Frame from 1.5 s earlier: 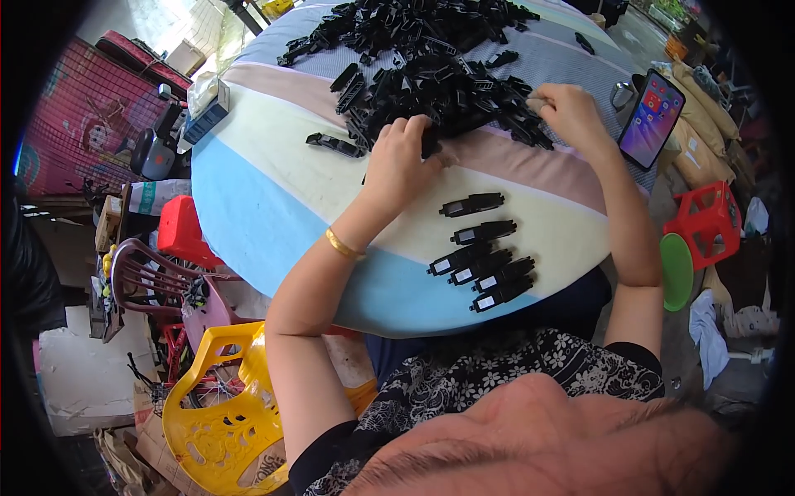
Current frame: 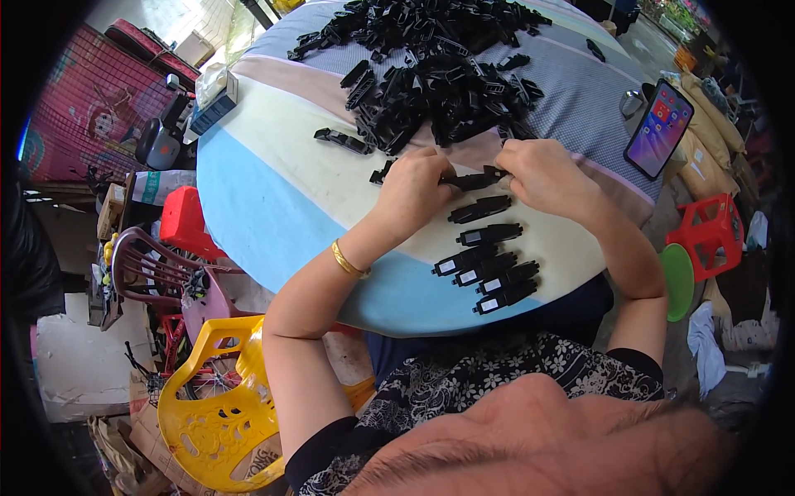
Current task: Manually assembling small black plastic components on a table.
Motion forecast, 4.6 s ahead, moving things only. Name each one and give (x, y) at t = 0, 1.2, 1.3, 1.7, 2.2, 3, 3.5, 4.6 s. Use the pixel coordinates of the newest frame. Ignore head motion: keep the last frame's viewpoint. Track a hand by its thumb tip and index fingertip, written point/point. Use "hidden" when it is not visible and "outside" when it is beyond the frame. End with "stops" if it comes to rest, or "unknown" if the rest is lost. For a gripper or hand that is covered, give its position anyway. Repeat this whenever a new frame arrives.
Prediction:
black plastic clip: (470, 181) (467, 260) stops
black plastic clip: (343, 140) (343, 140) (326, 134) (389, 170) (434, 184) (459, 198) hidden (489, 240)
black plastic clip: hidden hidden hidden hidden hidden hidden (420, 148) (445, 189)
small black plastic insert: hidden hidden hidden (428, 222) (428, 222) (428, 222) (425, 229) (472, 183)
left hand: (448, 189)/(445, 178) (430, 148)/(431, 129) (378, 134)/(386, 121) (368, 176)/(381, 159) (420, 183)/(428, 167) (431, 186)/(424, 167) (400, 165)/(398, 147) (426, 197)/(427, 180)
right hand: (511, 176)/(505, 171) (475, 165)/(463, 151) (479, 164)/(465, 154) (479, 161)/(462, 149) (492, 175)/(476, 168) (487, 202)/(485, 192) (444, 233)/(422, 216) (486, 186)/(474, 175)

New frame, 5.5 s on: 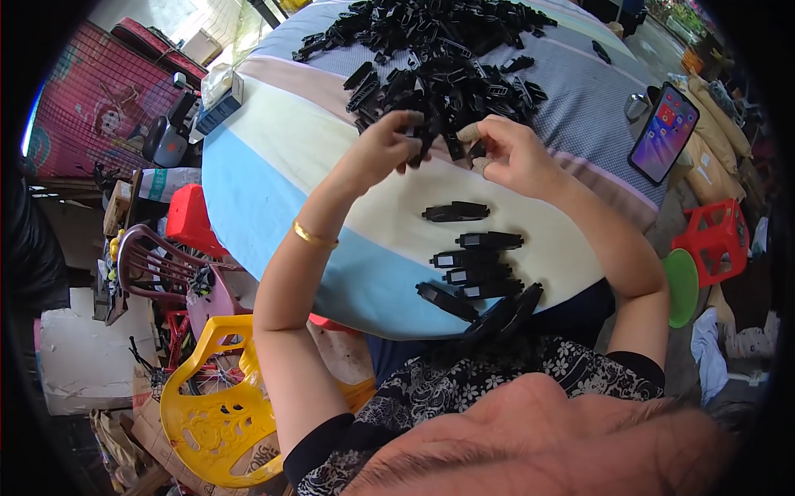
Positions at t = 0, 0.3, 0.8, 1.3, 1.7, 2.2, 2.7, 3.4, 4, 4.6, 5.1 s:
black plastic clip: (419, 141) (419, 182) (418, 190) (456, 192) (509, 272) stops
black plastic clip: hidden hidden hidden hidden (399, 110) (401, 176) (428, 190) (459, 182) (474, 189) (495, 251) (495, 251)
black plastic clip: hidden hidden hidden hidden hidden (365, 140) (365, 140) (365, 140) (365, 140) (388, 148) (439, 173)
left hand: (414, 145)/(418, 116) (405, 189)/(427, 161) (396, 190)/(423, 178) (440, 202)/(438, 185) (409, 125)/(394, 113) (406, 184)/(397, 156) (405, 190)/(416, 175) (445, 200)/(447, 184) (466, 203)/(462, 190) (366, 158)/(378, 141) (430, 163)/(445, 142)
right hand: (478, 170)/(465, 146) (487, 192)/(479, 177) (478, 196)/(468, 182) (488, 190)/(477, 183) (466, 167)/(468, 157) (426, 139)/(416, 129) (479, 143)/(464, 131) (525, 182)/(509, 168) (499, 188)/(487, 179) (490, 175)/(478, 170) (490, 193)/(477, 180)

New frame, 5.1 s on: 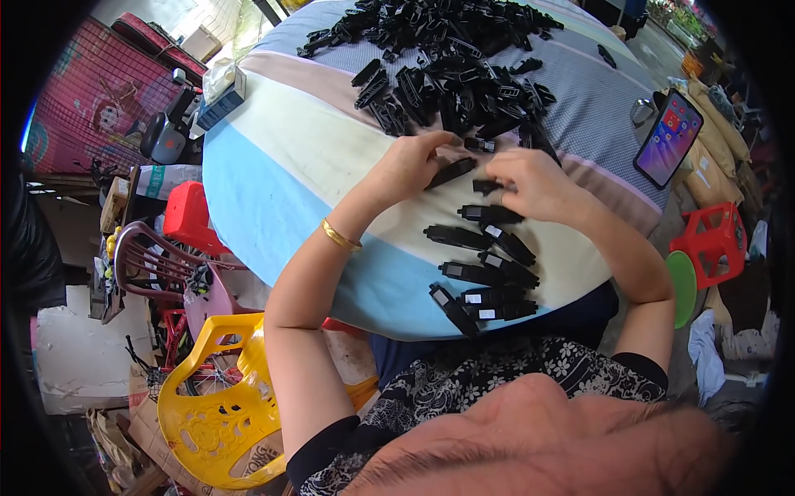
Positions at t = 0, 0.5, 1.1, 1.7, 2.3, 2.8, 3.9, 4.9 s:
black plastic clip: (450, 172) (464, 189) (478, 208) (478, 208) (478, 208) (478, 208) hidden hidden
black plastic clip: hidden hidden hidden (463, 179) (473, 175) (493, 228) stops
left hand: (439, 162)/(454, 141) (450, 195)/(459, 179) (462, 185)/(454, 167) (447, 167)/(459, 161) (454, 182)/(457, 173) (418, 126)/(403, 95) (473, 198)/(485, 168) (451, 201)/(452, 187)
right hand: (499, 194)/(487, 181) (495, 189)/(487, 171) (488, 156)/(477, 142) (529, 167)/(514, 152) (502, 176)/(490, 167) (522, 72)/(518, 61) (559, 96)/(550, 83) (515, 193)/(506, 183)

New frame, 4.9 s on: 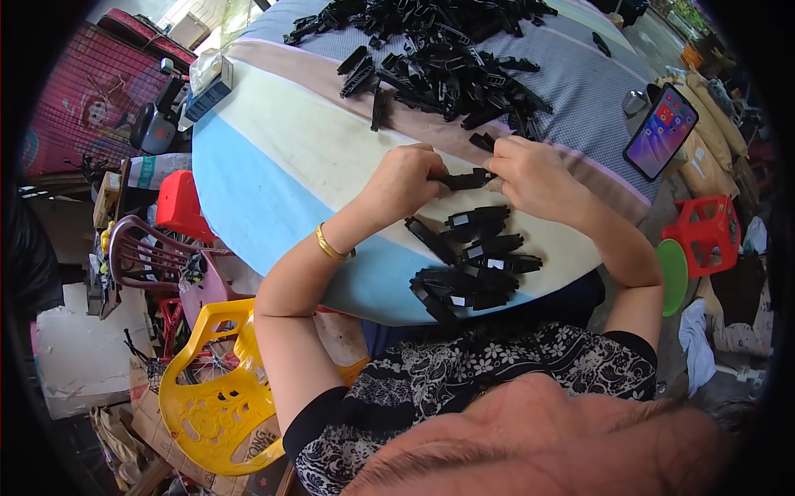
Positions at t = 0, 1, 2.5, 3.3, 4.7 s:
black plastic clip: (462, 181) (464, 200) (464, 200) (464, 200) hidden
black plastic clip: (378, 108) (406, 143) (471, 187) stops
black plastic clip: hidden hidden (454, 135) (442, 149) (522, 206)
left hand: (436, 189)/(438, 175) (394, 145)/(407, 123) (434, 146)/(439, 131) (417, 144)/(453, 139) (454, 170)/(449, 155)
right hand: (500, 182)/(491, 172) (482, 171)/(483, 161) (519, 102)/(516, 96) (508, 156)/(489, 146) (488, 161)/(477, 153)

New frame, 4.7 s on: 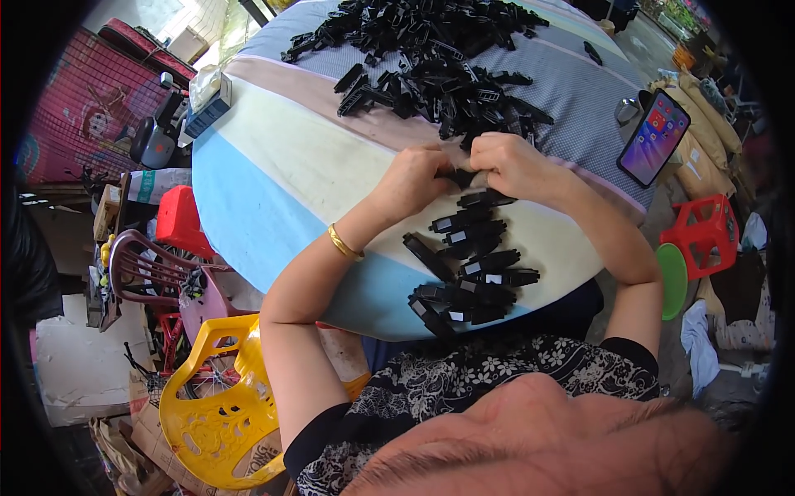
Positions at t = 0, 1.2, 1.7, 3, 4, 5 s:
black plastic clip: (460, 177) (461, 224) stops
black plastic clip: hidden (428, 152) (450, 184) (475, 204) stops
black plastic clip: hidden hidden hidden (472, 132) (441, 168) (452, 181)
left hand: (450, 187)/(445, 173) (417, 142)/(418, 142) (443, 174)/(451, 156) (461, 147)/(457, 140) (418, 161)/(433, 139) (439, 198)/(433, 178)
right hand: (483, 177)/(472, 170) (477, 176)/(471, 164) (490, 176)/(474, 164) (503, 86)/(496, 73) (489, 169)/(482, 155) (507, 161)/(499, 153)

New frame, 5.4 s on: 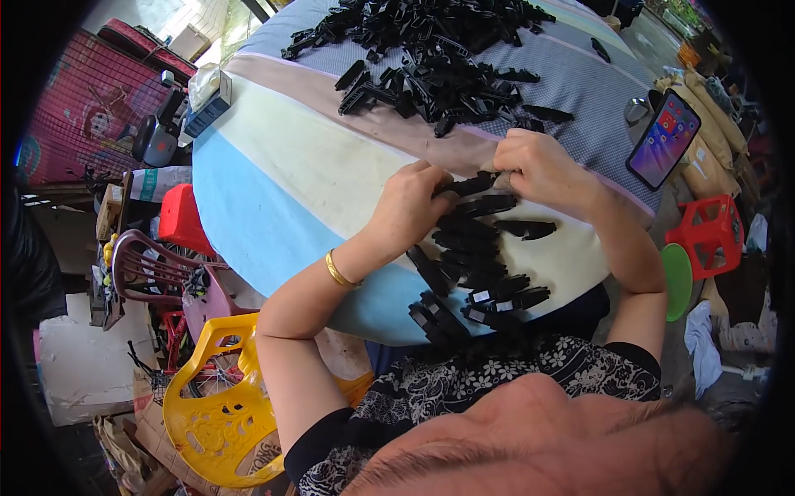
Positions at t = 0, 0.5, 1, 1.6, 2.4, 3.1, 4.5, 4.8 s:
black plastic clip: (467, 185) (483, 191) hidden hidden hidden hidden hidden hidden
black plastic clip: hidden (516, 142) (516, 142) (451, 155) (461, 207) (470, 202) (480, 221) (480, 221)
black plastic clip: hidden hidden hidden hidden hidden hidden (448, 160) (457, 180)
left hand: (444, 197)/(441, 185) (459, 211)/(477, 177) (510, 318)/(534, 300) (457, 174)/(456, 140) (455, 205)/(461, 175) (449, 209)/(453, 197) (447, 175)/(452, 145) (428, 168)/(449, 151)
right hand: (510, 176)/(498, 169) (526, 130)/(543, 120) (507, 162)/(492, 151) (503, 170)/(482, 154) (512, 172)/(502, 160) (499, 202)/(494, 194) (486, 175)/(479, 161) (499, 172)/(490, 159)

